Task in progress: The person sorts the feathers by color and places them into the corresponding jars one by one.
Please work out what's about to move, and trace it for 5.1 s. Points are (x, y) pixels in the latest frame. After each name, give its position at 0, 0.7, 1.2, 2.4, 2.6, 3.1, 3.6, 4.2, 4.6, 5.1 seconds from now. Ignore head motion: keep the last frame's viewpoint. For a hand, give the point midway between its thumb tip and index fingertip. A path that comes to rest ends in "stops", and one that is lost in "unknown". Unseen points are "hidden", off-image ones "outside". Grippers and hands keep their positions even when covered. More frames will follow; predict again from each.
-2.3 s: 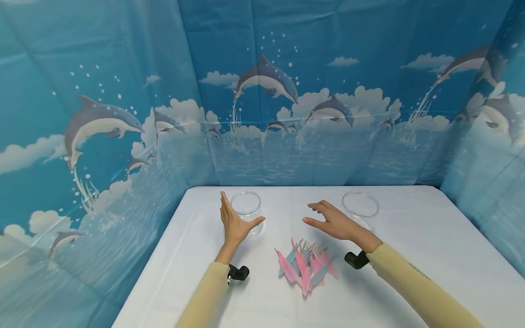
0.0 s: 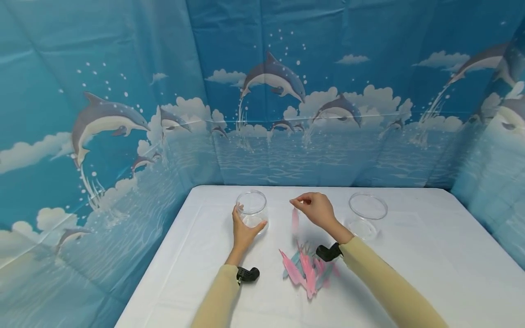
pink feather: (295, 220) (260, 192) (260, 219) (260, 219) (260, 219) (260, 219) (260, 219) (260, 219) (260, 219) hidden
pink feather: (334, 267) (334, 267) (334, 267) (334, 267) (331, 262) (328, 251) (317, 228) (293, 201) (270, 191) (256, 201)
right hand: (300, 203) (269, 178) (276, 187) (328, 246) (328, 246) (325, 234) (319, 209) (301, 184) (281, 176) (261, 186)

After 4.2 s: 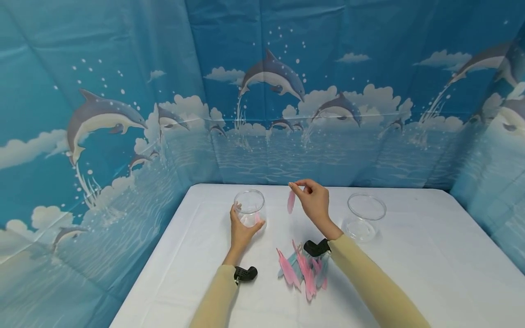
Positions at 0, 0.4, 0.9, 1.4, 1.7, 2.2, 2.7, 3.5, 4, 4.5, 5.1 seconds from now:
pink feather: (291, 200) (269, 191) (254, 200) (255, 218) (255, 218) (255, 218) (255, 218) (255, 218) (255, 218) (255, 218) hidden
pink feather: hidden hidden hidden hidden hidden (323, 274) (323, 273) (323, 257) (309, 220) (277, 192) (254, 200)
right hand: (299, 184) (279, 175) (259, 185) (283, 187) (302, 206) (326, 248) (327, 252) (327, 237) (318, 202) (291, 179) (264, 185)

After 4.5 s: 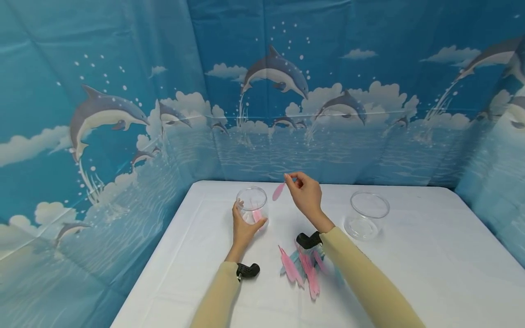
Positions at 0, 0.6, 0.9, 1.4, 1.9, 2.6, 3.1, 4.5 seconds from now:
pink feather: (279, 190) (256, 198) (257, 216) (257, 216) (257, 216) hidden hidden hidden
pink feather: (320, 261) (320, 261) (320, 261) (320, 261) (320, 261) (317, 263) (315, 262) (287, 201)
right hand: (294, 177) (266, 183) (267, 188) (290, 203) (320, 239) (322, 247) (322, 246) (299, 189)

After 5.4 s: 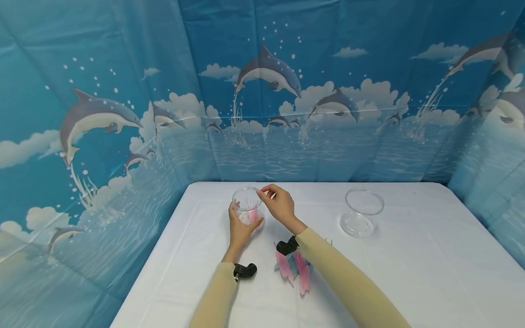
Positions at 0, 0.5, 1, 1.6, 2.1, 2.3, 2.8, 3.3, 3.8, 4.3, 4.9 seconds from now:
pink feather: (304, 272) (304, 272) (304, 272) (304, 274) (305, 276) (305, 277) (312, 275) (306, 261) (268, 206) (253, 202) (252, 213)
right hand: (268, 192) (297, 205) (317, 249) (317, 263) (316, 264) (315, 265) (319, 261) (309, 242) (284, 193) (267, 190) (273, 196)

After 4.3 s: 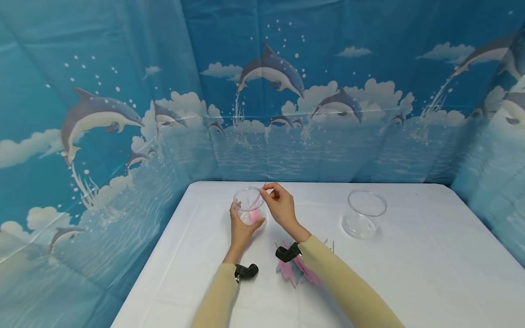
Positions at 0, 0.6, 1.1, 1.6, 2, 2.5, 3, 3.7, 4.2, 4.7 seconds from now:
pink feather: (255, 202) (254, 214) (254, 214) hidden hidden hidden hidden hidden hidden hidden
pink feather: (311, 273) (311, 273) (311, 273) (309, 267) (309, 265) (310, 255) (301, 236) (263, 190) (256, 211) (256, 211)
right hand: (269, 190) (275, 196) (298, 226) (310, 248) (309, 250) (311, 241) (307, 217) (278, 176) (267, 190) (289, 213)

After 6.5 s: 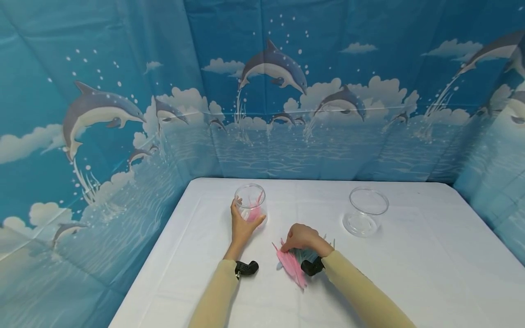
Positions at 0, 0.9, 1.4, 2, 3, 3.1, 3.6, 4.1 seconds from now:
pink feather: (295, 268) (272, 204) (256, 193) (254, 210) stops
pink feather: (302, 266) (302, 266) (302, 266) (302, 266) (302, 266) (302, 266) (300, 260) (287, 244)
right hand: (295, 250) (285, 189) (271, 181) (267, 197) (302, 247) (302, 247) (302, 242) (290, 226)

